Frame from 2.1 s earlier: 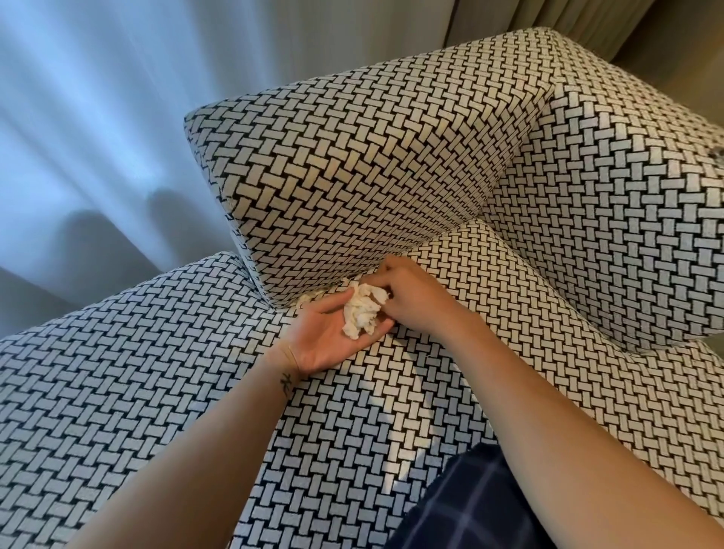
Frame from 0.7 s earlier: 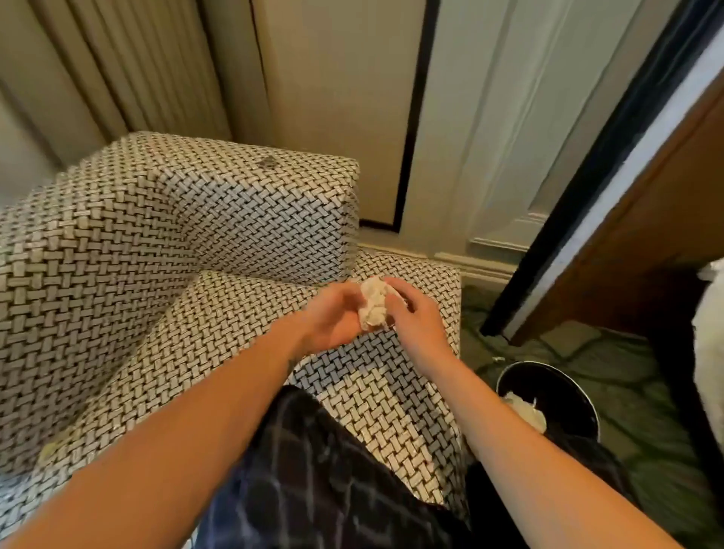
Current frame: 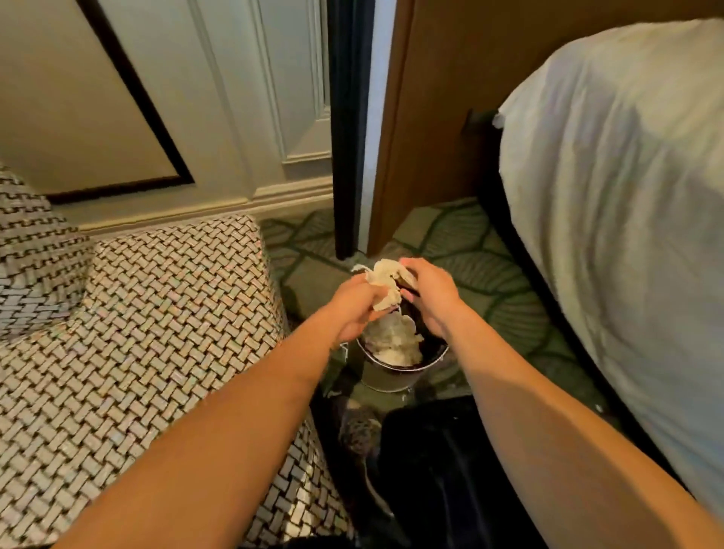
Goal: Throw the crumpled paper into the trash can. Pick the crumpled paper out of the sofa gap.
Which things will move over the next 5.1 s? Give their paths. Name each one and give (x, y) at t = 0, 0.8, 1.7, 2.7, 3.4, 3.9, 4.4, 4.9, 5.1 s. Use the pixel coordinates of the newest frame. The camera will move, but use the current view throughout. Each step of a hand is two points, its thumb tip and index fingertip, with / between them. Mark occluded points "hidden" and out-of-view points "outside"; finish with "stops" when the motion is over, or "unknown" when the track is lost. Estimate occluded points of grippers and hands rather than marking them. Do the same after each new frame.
large crumpled paper wad: (387, 281) (389, 351) hidden hidden hidden hidden hidden hidden hidden
left hand: (386, 296)/(391, 281) (340, 289)/(353, 292) outside outside outside outside outside outside outside
right hand: (401, 265)/(394, 265) (374, 284)/(362, 285) outside outside outside outside outside outside outside

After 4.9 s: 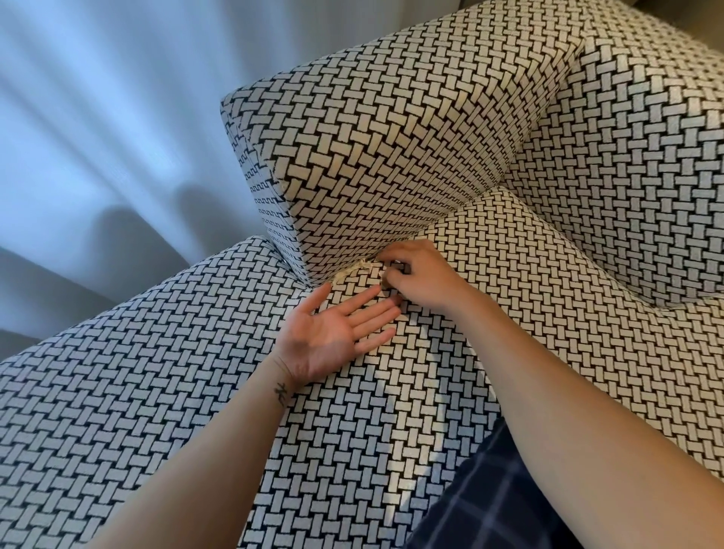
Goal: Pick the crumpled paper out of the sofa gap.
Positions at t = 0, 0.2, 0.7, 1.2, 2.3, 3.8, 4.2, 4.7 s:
bunch of crumpled paper scraps: (358, 269) (358, 269) (351, 263) (356, 262) (346, 315) (323, 324) (327, 328) (335, 332)
left hand: (340, 286)/(384, 299) (340, 286)/(380, 302) (341, 288)/(382, 306) (338, 288)/(381, 306) (344, 300)/(370, 299) (329, 301)/(356, 306) (328, 297)/(361, 304) (335, 303)/(362, 301)
right hand: (388, 269)/(378, 254) (367, 271)/(372, 253) (340, 270)/(356, 269) (349, 264)/(363, 272) (358, 267)/(349, 281) (332, 273)/(340, 270) (329, 292)/(332, 276) (363, 295)/(358, 276)

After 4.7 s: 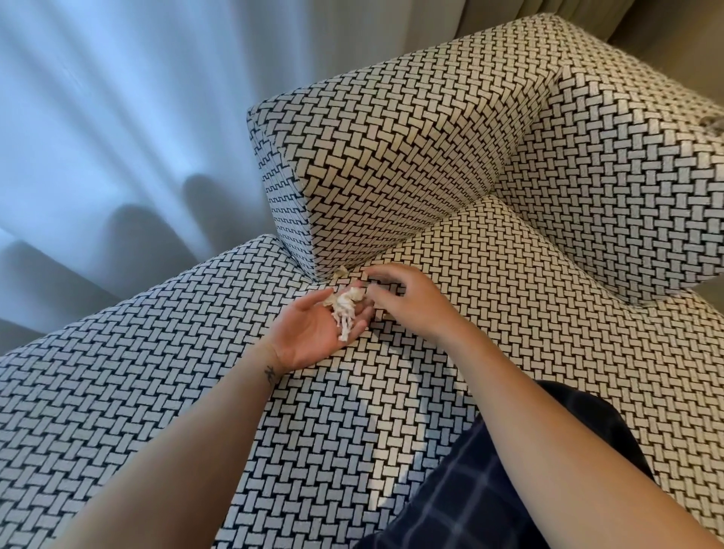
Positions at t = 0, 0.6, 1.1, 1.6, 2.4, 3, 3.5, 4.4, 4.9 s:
bunch of crumpled paper scraps: (345, 310) (345, 312) (391, 293) (374, 311) (358, 300) (368, 303) (411, 281) outside outside
silver coin: hidden hidden hidden hidden hidden hidden (442, 271) outside outside
left hand: (341, 294)/(365, 294) (340, 292)/(364, 293) (385, 275)/(414, 279) (366, 293)/(389, 292) (345, 285)/(368, 279) (356, 287)/(376, 282) (400, 263)/(420, 259) (719, 140)/outside (698, 131)/(722, 127)
right hand: (368, 285)/(363, 269) (406, 303)/(396, 279) (407, 299)/(406, 263) (421, 305)/(419, 272) (391, 292)/(384, 272) (414, 295)/(407, 278) (458, 266)/(449, 256) outside outside

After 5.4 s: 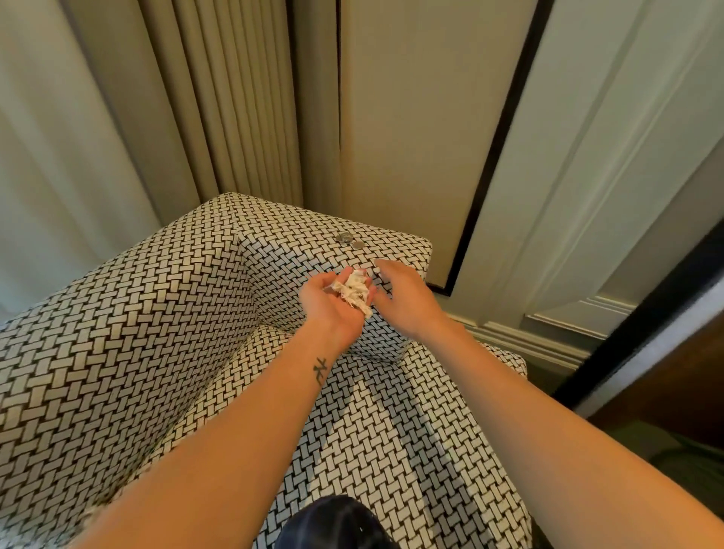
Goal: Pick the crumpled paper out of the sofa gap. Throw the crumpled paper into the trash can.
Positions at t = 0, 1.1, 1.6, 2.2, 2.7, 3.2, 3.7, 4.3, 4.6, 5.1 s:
bunch of crumpled paper scraps: (354, 291) (648, 533) outside hidden hidden hidden hidden hidden hidden hidden
small twisted paper piece: (93, 515) (93, 515) (93, 515) (93, 515) (93, 515) (93, 515) (93, 515) (92, 517) (91, 515) outside
left hand: (340, 278)/(360, 269) (625, 485)/(651, 509) (609, 489)/(611, 504) (517, 424)/(534, 433) (267, 413)/(299, 406) outside/(144, 539) outside/(128, 547) outside outside/(141, 548) outside/(133, 540)
right hand: (368, 286)/(374, 262) (674, 544)/(656, 525) (647, 531)/(636, 513) (530, 469)/(525, 437) (288, 450)/(286, 398) (124, 539)/(123, 492) (99, 511)/(102, 498) (54, 536)/(102, 502) (68, 528)/(87, 519) outside

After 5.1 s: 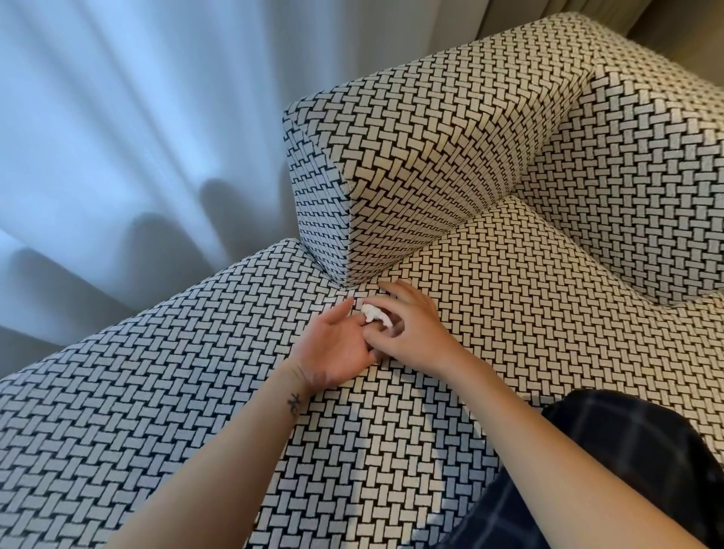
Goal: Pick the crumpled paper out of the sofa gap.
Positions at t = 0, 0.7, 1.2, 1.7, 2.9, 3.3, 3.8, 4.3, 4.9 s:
small twisted paper piece: (377, 315) (318, 300) (289, 277) (288, 278) (259, 261) (258, 260) (258, 260) (255, 258) (248, 253)
left hand: (361, 301)/(397, 314) (312, 282)/(347, 296) (282, 265)/(308, 262) (280, 263)/(307, 263) (248, 249)/(270, 238) (249, 249)/(271, 238) (251, 250)/(272, 239) (246, 247)/(268, 236) (240, 244)/(260, 231)
right hand: (367, 328)/(362, 297) (307, 298)/(314, 279) (320, 319)/(322, 297) (331, 314)/(342, 291) (296, 281)/(305, 261) (300, 272)/(298, 266) (297, 285)/(307, 263) (293, 294)/(300, 263) (294, 267)/(297, 235)

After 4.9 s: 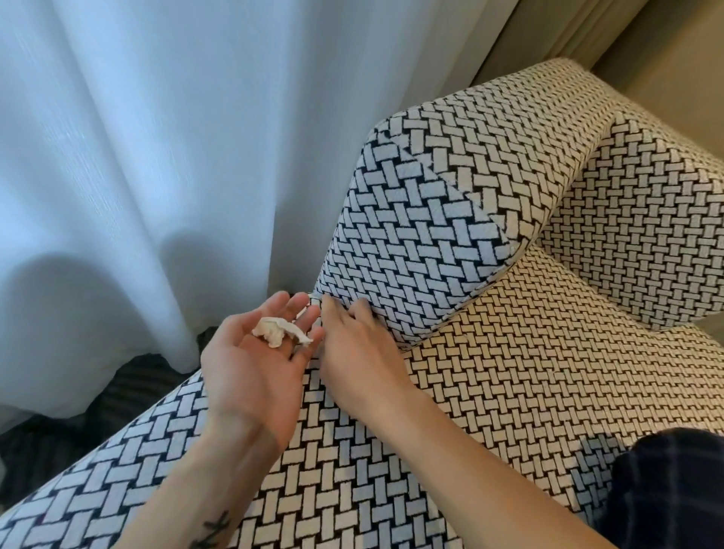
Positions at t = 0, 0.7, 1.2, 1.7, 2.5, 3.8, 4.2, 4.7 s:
small twisted paper piece: (279, 331) (277, 327) (290, 331) (293, 330) (309, 341) (280, 328) (283, 330) (289, 331)
left hand: (266, 317)/(292, 295) (266, 314)/(292, 291) (280, 317)/(306, 295) (284, 316)/(311, 296) (303, 325)/(329, 309) (268, 313)/(293, 290) (272, 314)/(297, 293) (277, 316)/(305, 303)
right hand: (332, 338)/(327, 290) (341, 331)/(347, 316) (368, 338)/(353, 314) (364, 335)/(353, 326) (380, 367)/(370, 349) (321, 340)/(322, 343) (306, 339)/(321, 298) (318, 357)/(321, 310)

